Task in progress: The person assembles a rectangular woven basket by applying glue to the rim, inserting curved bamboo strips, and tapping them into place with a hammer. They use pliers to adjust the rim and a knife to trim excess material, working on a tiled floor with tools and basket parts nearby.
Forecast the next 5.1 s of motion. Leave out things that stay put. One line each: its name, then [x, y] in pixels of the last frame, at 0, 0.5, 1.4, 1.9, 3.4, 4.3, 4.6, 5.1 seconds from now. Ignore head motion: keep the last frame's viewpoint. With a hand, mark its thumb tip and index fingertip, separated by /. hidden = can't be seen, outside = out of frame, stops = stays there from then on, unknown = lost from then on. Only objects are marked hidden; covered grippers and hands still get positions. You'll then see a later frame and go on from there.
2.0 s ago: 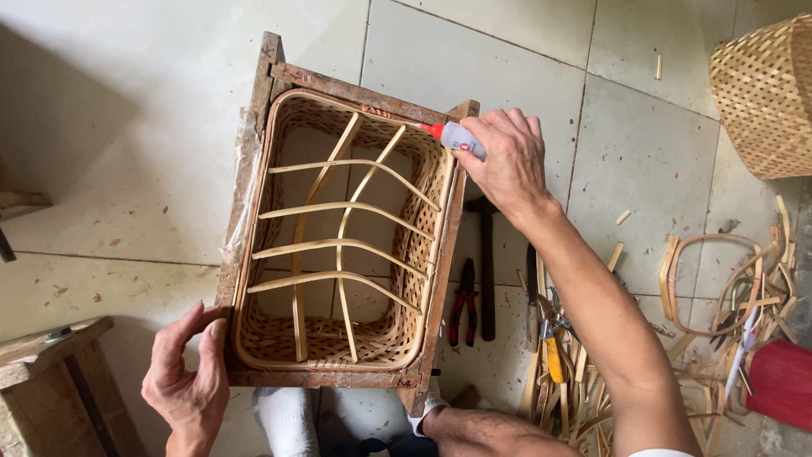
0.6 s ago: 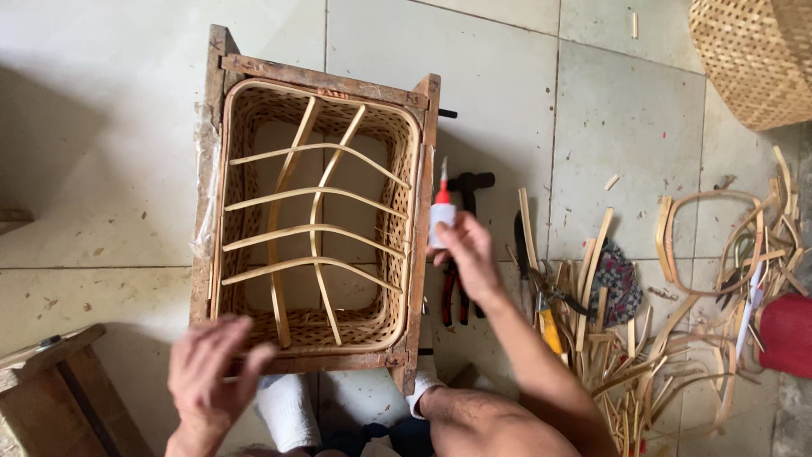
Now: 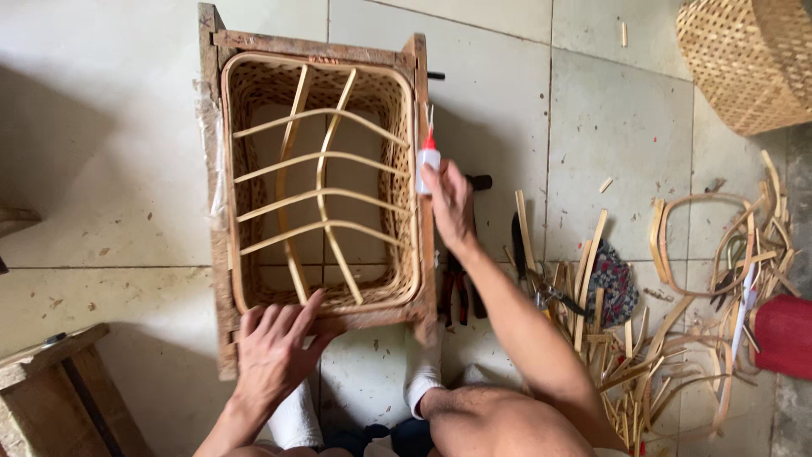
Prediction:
white glue bottle with red cap: [428, 165] [428, 156] [432, 196] [435, 217] [435, 287] [439, 326] [439, 316] [429, 304]
left hand: [332, 334]/[317, 289] [335, 331]/[325, 282] [337, 330]/[325, 282] [340, 327]/[326, 281] [338, 326]/[324, 278] [337, 328]/[321, 277] [272, 320]/[219, 284] [266, 321]/[232, 287]
right hand: [428, 171]/[423, 168] [427, 154]/[431, 170] [432, 195]/[435, 208] [436, 218]/[438, 229] [436, 289]/[437, 297] [436, 330]/[440, 333] [439, 333]/[446, 301] [439, 318]/[437, 289]

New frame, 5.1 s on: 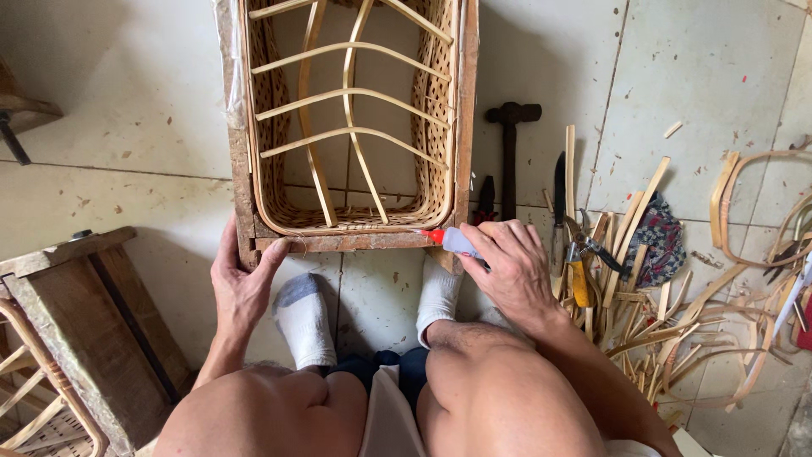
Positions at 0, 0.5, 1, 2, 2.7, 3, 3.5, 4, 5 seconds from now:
white glue bottle with red cap: [455, 241] [443, 240] [425, 238] [389, 234] [374, 233] [359, 231] [328, 146] [270, 134] [269, 83]
wooden mold frame with woven basket: [353, 108] [357, 108] [365, 104] [368, 101] [373, 95] [376, 92] [377, 84] stops
left hand: [282, 242]/[249, 205] [286, 241]/[249, 202] [289, 237]/[252, 200] [295, 238]/[251, 198] [283, 232]/[256, 197] [285, 232]/[257, 196] [276, 216]/[257, 187] stops
right hand: [464, 257]/[465, 226] [450, 255]/[450, 225] [431, 253]/[430, 224] [394, 245]/[394, 219] [379, 244]/[378, 221] [367, 241]/[367, 220] [340, 137]/[323, 119] [274, 109]/[249, 105] [269, 49]/[253, 48]

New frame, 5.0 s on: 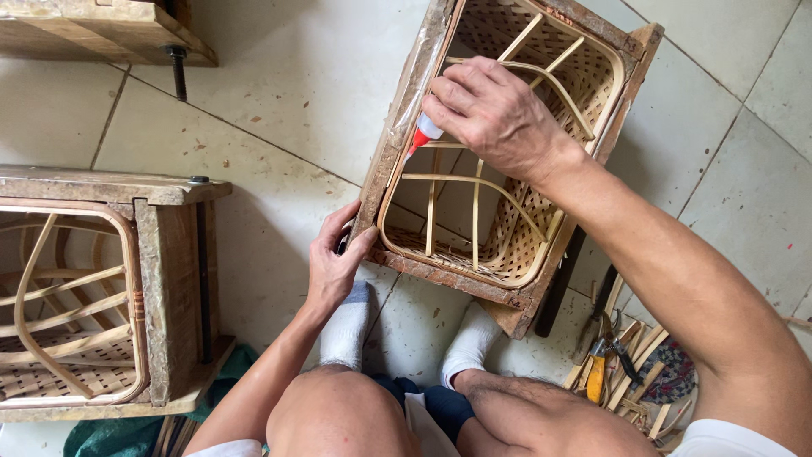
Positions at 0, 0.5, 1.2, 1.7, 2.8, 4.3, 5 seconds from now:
white glue bottle with red cap: [429, 127] [464, 72] [463, 49] [475, 27] outside [607, 44] [643, 69]
wooden mold frame with woven basket: [501, 150] [498, 141] [497, 144] [495, 145] [492, 148] [487, 152] [482, 152]
left hand: [370, 233]/[359, 202] [345, 227]/[355, 214] [343, 229]/[351, 218] [342, 231]/[349, 219] [342, 232]/[349, 220] [333, 231]/[340, 221] [329, 228]/[338, 221]
right hand: [443, 101]/[431, 96] [482, 44]/[471, 41] [476, 16]/[471, 13] outside [584, 14]/outside [610, 60]/[623, 44] [647, 86]/[662, 66]

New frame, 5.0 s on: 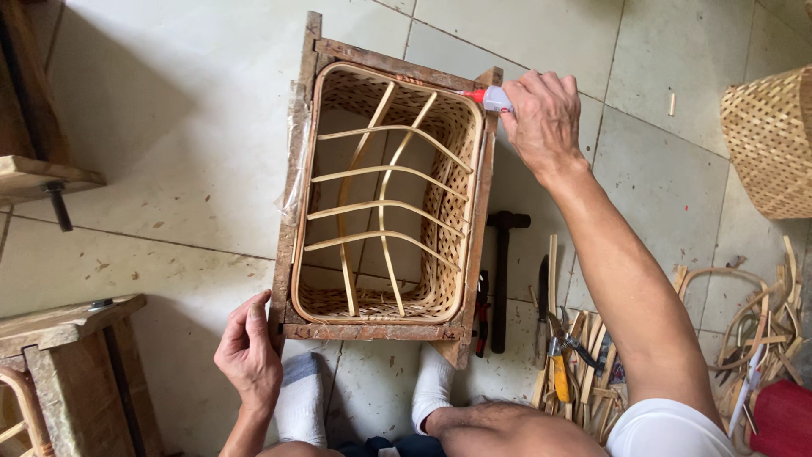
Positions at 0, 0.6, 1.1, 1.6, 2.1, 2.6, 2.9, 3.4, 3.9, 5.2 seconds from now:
white glue bottle with red cap: [495, 99] [505, 127] [478, 207] [478, 211] [488, 190] [498, 281] [490, 271] [487, 294] [482, 334] [493, 317]
wooden mold frame with woven basket: [386, 197] [380, 198] [378, 199] [381, 195] [384, 190] [401, 180] [401, 180] [397, 183] [402, 191] [404, 202]
left hand: [256, 307]/[265, 297] [247, 309]/[255, 299] [247, 308]/[254, 299] [253, 308]/[256, 295] [275, 306]/[266, 283] [314, 294]/[301, 271] [320, 294]/[304, 269] [324, 300]/[302, 272] [337, 318]/[306, 265] [341, 317]/[313, 259]
right hand: [503, 111]/[507, 94] [501, 142]/[513, 127] [485, 208]/[475, 216] [484, 210]/[475, 217] [493, 193]/[480, 199] [502, 290]/[494, 280] [494, 273]/[489, 280] [490, 295]/[486, 300] [477, 347]/[490, 321] [497, 328]/[503, 303]

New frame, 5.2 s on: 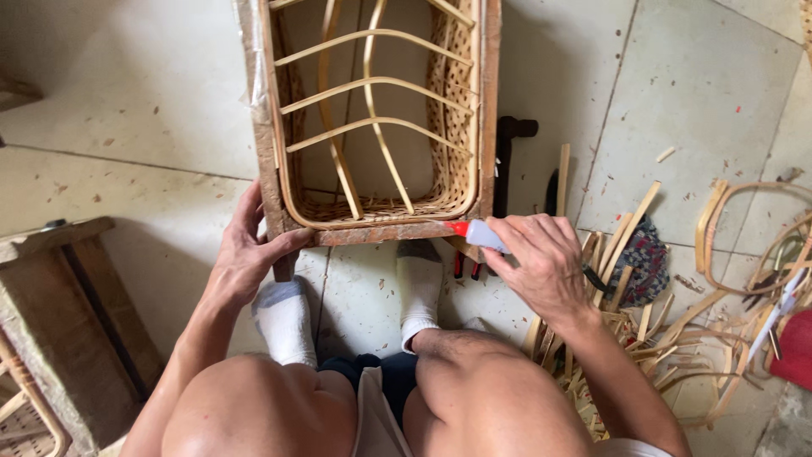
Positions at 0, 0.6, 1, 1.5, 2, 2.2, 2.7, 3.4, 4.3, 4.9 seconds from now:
white glue bottle with red cap: [481, 235] [447, 234] [434, 232] [413, 229] [391, 170] [344, 136] [309, 128] [311, 22] outside outside
wooden mold frame with woven basket: [376, 102] [394, 97] [398, 93] [400, 90] [406, 87] [408, 81] [410, 79] [404, 70] [390, 89] [390, 87]
left hand: [308, 236]/[276, 173] [316, 232]/[272, 167] [319, 232]/[275, 167] [321, 231]/[274, 170] [303, 215]/[283, 170] [301, 210]/[283, 172] [303, 210]/[284, 173] [301, 211]/[282, 173] [289, 225]/[275, 187] [288, 225]/[275, 185]
right hand: [487, 247]/[492, 219] [454, 248]/[454, 216] [442, 248]/[440, 215] [423, 244]/[419, 212] [404, 174]/[395, 152] [356, 121]/[333, 113] [310, 105]/[295, 97] outside outside outside

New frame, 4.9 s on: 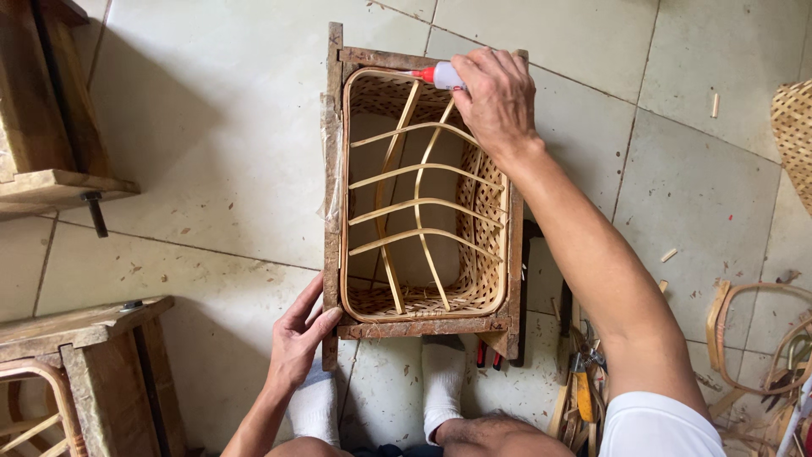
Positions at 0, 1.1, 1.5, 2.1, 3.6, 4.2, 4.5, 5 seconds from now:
white glue bottle with red cap: [444, 76] [579, 218] [591, 220] stops
wooden mold frame with woven basket: [426, 194] [382, 207] [389, 213] [386, 223] [343, 179] [361, 196] [385, 193] [391, 201]
knife with dark blade and wooden handle: [567, 305] [567, 305] [567, 305] [567, 305] [567, 305] [551, 341] [570, 368] [577, 385]
left hand: [335, 313]/[324, 275] [270, 113]/[277, 128] [292, 71]/[316, 99] [248, 56]/[266, 78] [276, 342]/[256, 304] [416, 339]/[417, 292] [424, 329]/[421, 299] [437, 337]/[436, 303]
right hand: [456, 84]/[457, 66] [561, 211]/[583, 208] [525, 165]/[518, 167] [540, 93]/[507, 94] [477, 347]/[475, 335] [531, 329]/[545, 322] [564, 351]/[561, 337] [540, 358]/[522, 322]

